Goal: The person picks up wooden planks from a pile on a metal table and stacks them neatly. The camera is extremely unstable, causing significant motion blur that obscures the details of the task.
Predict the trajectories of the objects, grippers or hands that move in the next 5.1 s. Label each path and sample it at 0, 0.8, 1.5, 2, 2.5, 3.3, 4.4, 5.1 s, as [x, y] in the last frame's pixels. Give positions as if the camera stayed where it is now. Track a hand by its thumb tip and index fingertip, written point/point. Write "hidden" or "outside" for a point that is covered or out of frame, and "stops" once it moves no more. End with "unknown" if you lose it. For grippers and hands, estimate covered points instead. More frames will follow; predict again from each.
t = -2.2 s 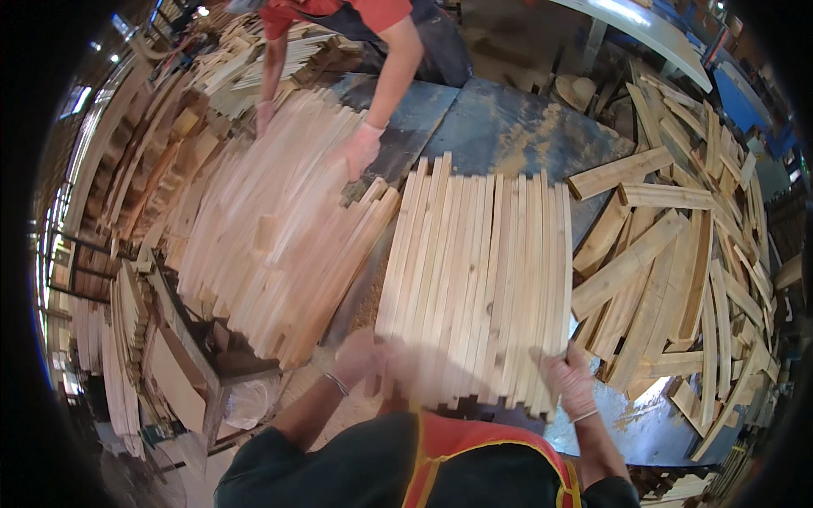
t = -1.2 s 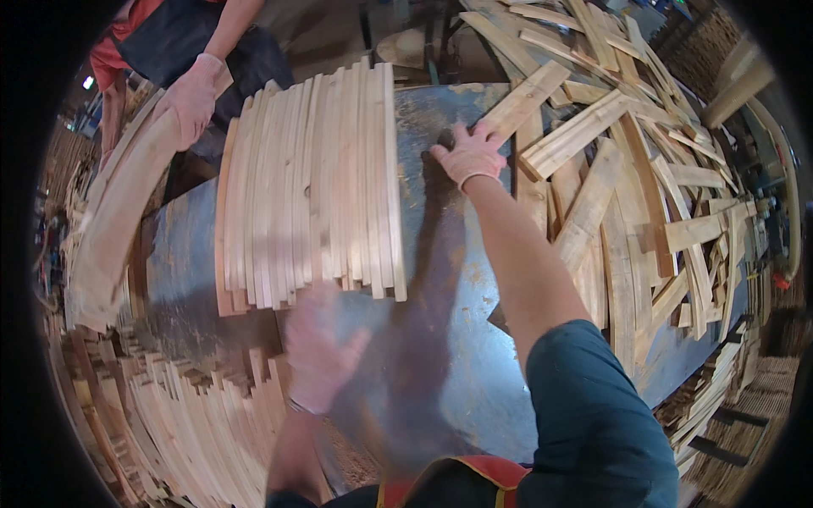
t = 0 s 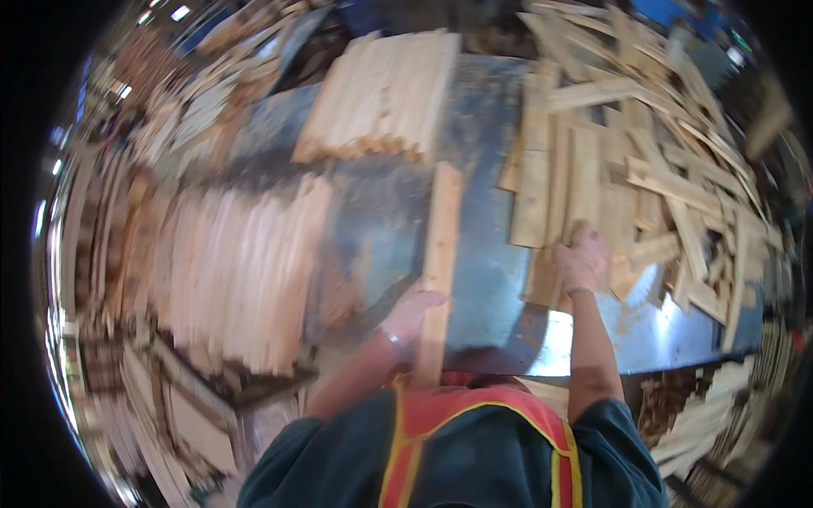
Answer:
wooden plank: [438, 267] [400, 243] [385, 236] [322, 268] [299, 300] hidden hidden hidden
wooden plank: [583, 190] [413, 247] [395, 238] [331, 269] [306, 304] hidden hidden hidden
wooden plank: [532, 165] [453, 157] [424, 161] [424, 161] [424, 161] [385, 157] [329, 262] hidden
wooden plank: [673, 188] [673, 188] [535, 161] [459, 252] [351, 260] [314, 292] hidden hidden
thick wooden plank: [591, 94] [591, 94] [591, 94] [591, 94] [591, 94] [591, 94] [591, 94] [528, 107]
wooden plank: hidden hidden hidden [338, 180] [338, 180] [513, 129] [587, 240] [596, 174]
left hand: [437, 300]/[442, 290] [403, 314]/[382, 281] [401, 307]/[376, 278] [330, 322]/[306, 299] [352, 317]/[334, 292] [379, 224]/[358, 207] [327, 329]/[302, 301] [479, 132]/[461, 105]
right hand: [557, 247]/[578, 230] [465, 228]/[489, 192] [531, 162]/[525, 142] [447, 246]/[460, 241] [374, 284]/[383, 274] [561, 205]/[566, 166] [405, 272]/[406, 249] [600, 233]/[615, 216]

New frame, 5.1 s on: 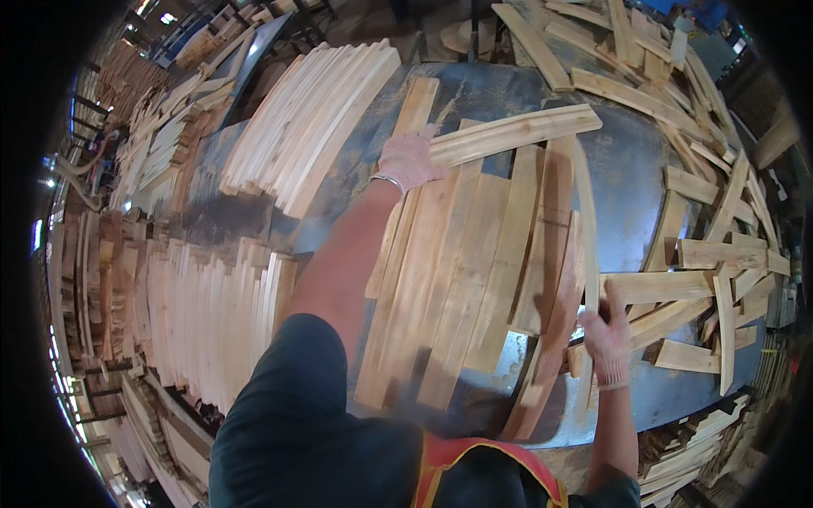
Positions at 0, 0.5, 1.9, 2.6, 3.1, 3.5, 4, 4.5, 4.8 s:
thick wooden plank: [514, 133] [432, 219] [425, 298] [506, 309] [530, 329] [540, 327] [538, 333] [528, 316] [534, 319]
wooden plank: [588, 248] [536, 198] [450, 284] [501, 319] [520, 347] [536, 350] [545, 348] [530, 330] [533, 334]
wooden plank: hidden hidden [245, 412] [245, 412] [293, 420] [322, 485] [429, 457] [423, 433] [427, 433]
wooden plank: hidden hidden hidden [452, 272] [452, 272] [452, 272] [462, 259] [479, 328] [482, 327]
wooden plank: hidden hidden [318, 314] [318, 314] [318, 314] [318, 314] [318, 314] [318, 314] [341, 271]
left hand: [445, 173]/[427, 135] [423, 329]/[399, 279] [436, 382]/[414, 331] [427, 398]/[406, 352] [410, 374]/[390, 330] [454, 429]/[448, 372] [444, 347]/[425, 311] [386, 367]/[360, 341] [348, 347]/[315, 313]
right hand: [584, 314]/[608, 285] [526, 257]/[564, 219] [451, 330]/[492, 288] [485, 367]/[525, 326] [505, 385]/[545, 349] [509, 379]/[550, 346] [485, 388]/[536, 354] [495, 386]/[542, 351] [497, 385]/[542, 350]

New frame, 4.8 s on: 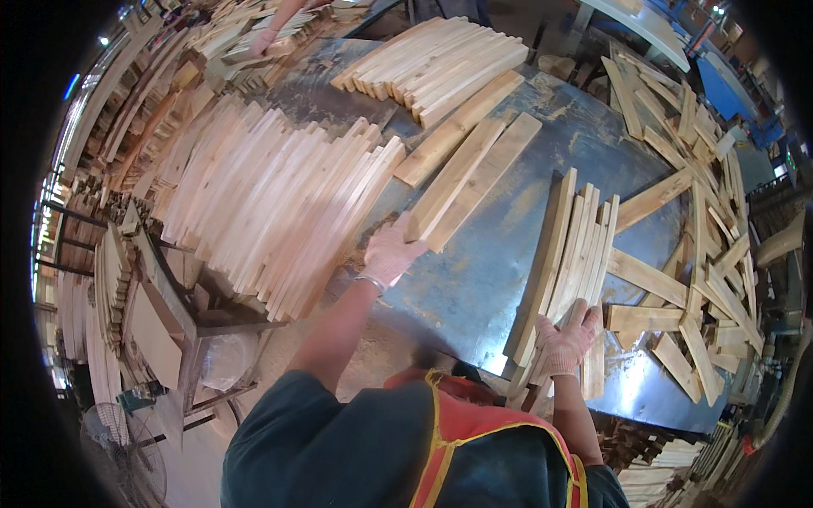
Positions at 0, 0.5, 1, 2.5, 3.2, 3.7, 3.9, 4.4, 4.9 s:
thick wooden plank: [592, 267] [592, 268] [586, 275] [417, 239] hidden hidden hidden hidden hidden
wooden plank: [605, 260] [603, 264] [597, 272] [433, 236] hidden hidden hidden hidden hidden
wooden plank: [567, 273] [586, 263] [613, 238] [377, 236] hidden hidden hidden hidden hidden
wooden plank: [549, 264] [557, 268] [560, 272] [376, 238] hidden hidden hidden hidden hidden
wooden plank: [455, 178] [538, 264] [543, 267] [357, 237] hidden hidden hidden hidden hidden
wooden plank: [483, 182] [546, 268] [544, 273] [368, 238] hidden hidden hidden hidden hidden
wooden plank: [457, 127] [457, 127] [478, 134] [345, 236] hidden hidden hidden hidden hidden
wooden plank: [593, 349] [593, 349] [593, 349] [593, 349] [530, 258] [469, 225] [432, 241] [422, 249] hidden
wooden plank: hidden hidden [616, 180] [616, 180] [616, 180] [585, 174] [597, 200] [514, 254] [485, 235]
wooden plank: hidden hidden hidden hidden hidden hidden hidden [730, 341] [725, 316]
left hand: [423, 248]/[402, 208] [514, 339]/[502, 298] [455, 193]/[435, 172] [338, 252]/[345, 240] [530, 290]/[526, 272] [435, 290]/[441, 262] [397, 300]/[394, 270] [469, 295]/[454, 261] [446, 292]/[441, 259]
right hand: [542, 322]/[585, 300] [550, 316]/[595, 302] [545, 320]/[591, 303] [432, 308]/[440, 274] [582, 220]/[594, 186] [604, 239]/[612, 214] [600, 271]/[602, 252] [529, 330]/[531, 316] [706, 343]/[722, 344]

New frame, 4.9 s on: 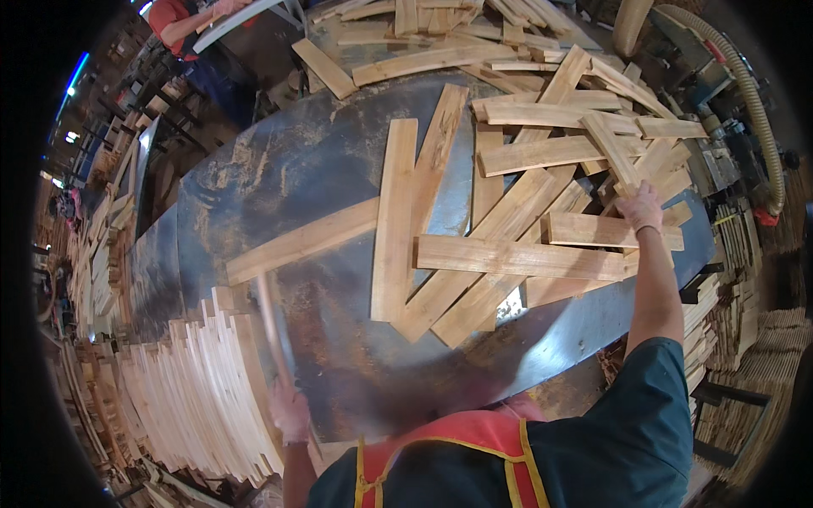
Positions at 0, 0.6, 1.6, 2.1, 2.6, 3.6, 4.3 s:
wooden plank: [276, 343] [263, 394] hidden hidden hidden hidden hidden
wooden plank: [311, 236] [311, 236] [311, 236] [311, 236] [311, 236] [311, 236] [270, 279]
wooden plank: [394, 218] [394, 218] [292, 393] [263, 382] hidden hidden hidden
wooden plank: [518, 258] [513, 258] [319, 339] [284, 372] hidden hidden hidden
wooden plank: [616, 159] [579, 224] [293, 384] [276, 387] hidden hidden hidden
wooden plank: [433, 163] [433, 163] [433, 163] [414, 198] [380, 245] [287, 395] [287, 395]
wooden plank: [325, 69] [325, 69] [325, 69] [325, 69] [325, 69] [321, 71] [283, 268]
left hand: [298, 397]/[278, 375] [384, 337]/[349, 304] [325, 453]/[314, 424] [311, 415]/[277, 399] [353, 310]/[318, 284] [358, 317]/[330, 298] [320, 303]/[305, 294]
right hand: [619, 202]/[643, 184] [606, 251]/[606, 213] [298, 356]/[316, 315] [373, 244]/[388, 213] [411, 304]/[411, 259] [334, 95]/[346, 78] [364, 316]/[353, 280]

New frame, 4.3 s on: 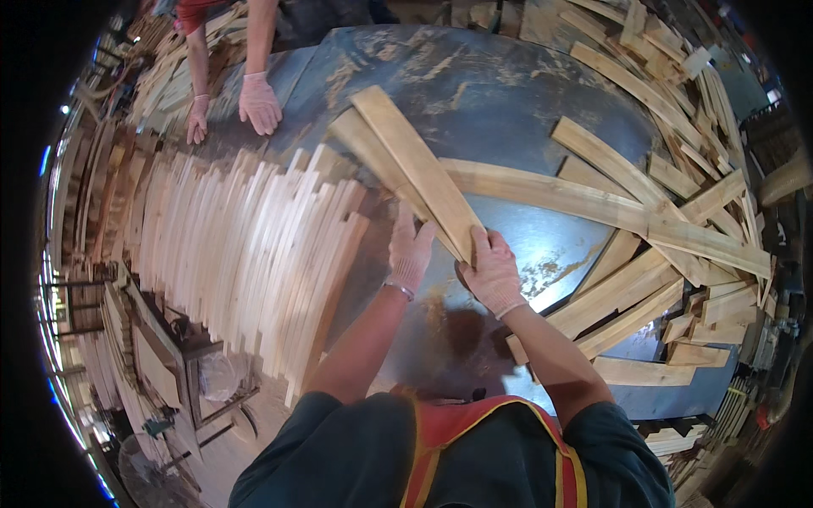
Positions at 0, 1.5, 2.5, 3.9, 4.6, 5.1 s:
wooden plank: [387, 171] [340, 311] hidden hidden hidden hidden
wooden plank: [417, 171] [359, 289] hidden hidden hidden hidden
wooden plank: hidden [573, 137] [358, 267] hidden hidden hidden
wooden plank: [540, 190] [540, 190] [461, 239] [335, 322] hidden hidden
pair of wooden planks: hidden hidden hidden [406, 307] [356, 307] [309, 294]
bundle of pale wooden slats: [280, 260] [280, 260] [287, 259] [272, 278] [275, 287] [247, 272]
left hand: [426, 227]/[414, 207] [467, 274]/[455, 253] [348, 320]/[327, 290] [350, 361]/[343, 337] [243, 335]/[224, 332] [245, 329]/[228, 315]
right hand: [462, 265]/[475, 227] [556, 248]/[551, 239] [480, 316]/[471, 287] [390, 332]/[405, 305] [346, 305]/[366, 287] [297, 298]/[315, 298]

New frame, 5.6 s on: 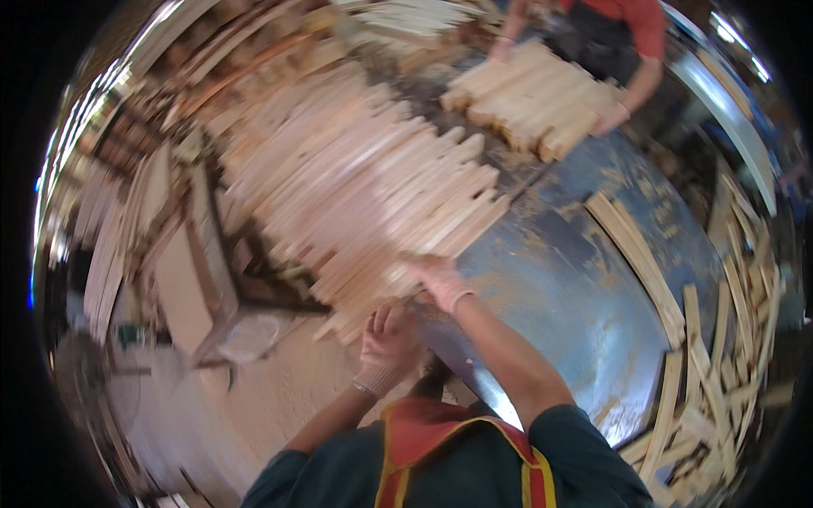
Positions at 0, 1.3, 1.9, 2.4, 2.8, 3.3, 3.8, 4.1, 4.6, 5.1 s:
bundle of pale wooden slats: [387, 229] [405, 212] stops
pair of wooden planks: [639, 264] [533, 288] [442, 279] [442, 279] [442, 279] hidden hidden hidden hidden hidden
wooden plank: hidden [656, 427] [648, 388] [626, 325] [594, 326] [459, 281] hidden hidden hidden hidden
wooden plank: hidden [721, 327] [721, 327] [705, 304] [624, 351] [516, 318] [466, 279] [459, 276] stops
wooden plank: hidden hidden hidden hidden hidden hidden [712, 364] [712, 364] [680, 310] [610, 320]
wooden plank: hidden hidden hidden hidden hidden hidden [691, 385] [691, 385] [680, 372] [638, 377]
left hand: [418, 345]/[408, 308] [516, 320]/[509, 308] [504, 342]/[510, 298] [589, 342]/[584, 350] [575, 349]/[560, 339] [397, 322]/[414, 305] [527, 324]/[547, 281] [600, 363]/[607, 319] [580, 358]/[587, 314] [477, 359]/[489, 332]
right hand: [405, 266]/[418, 278] [619, 362]/[631, 346] [630, 364]/[644, 353] [690, 333]/[705, 330] [613, 367]/[620, 358] [500, 339]/[515, 327] [547, 310]/[534, 302] [575, 343]/[573, 339] [670, 364]/[687, 341] [636, 363]/[653, 344]

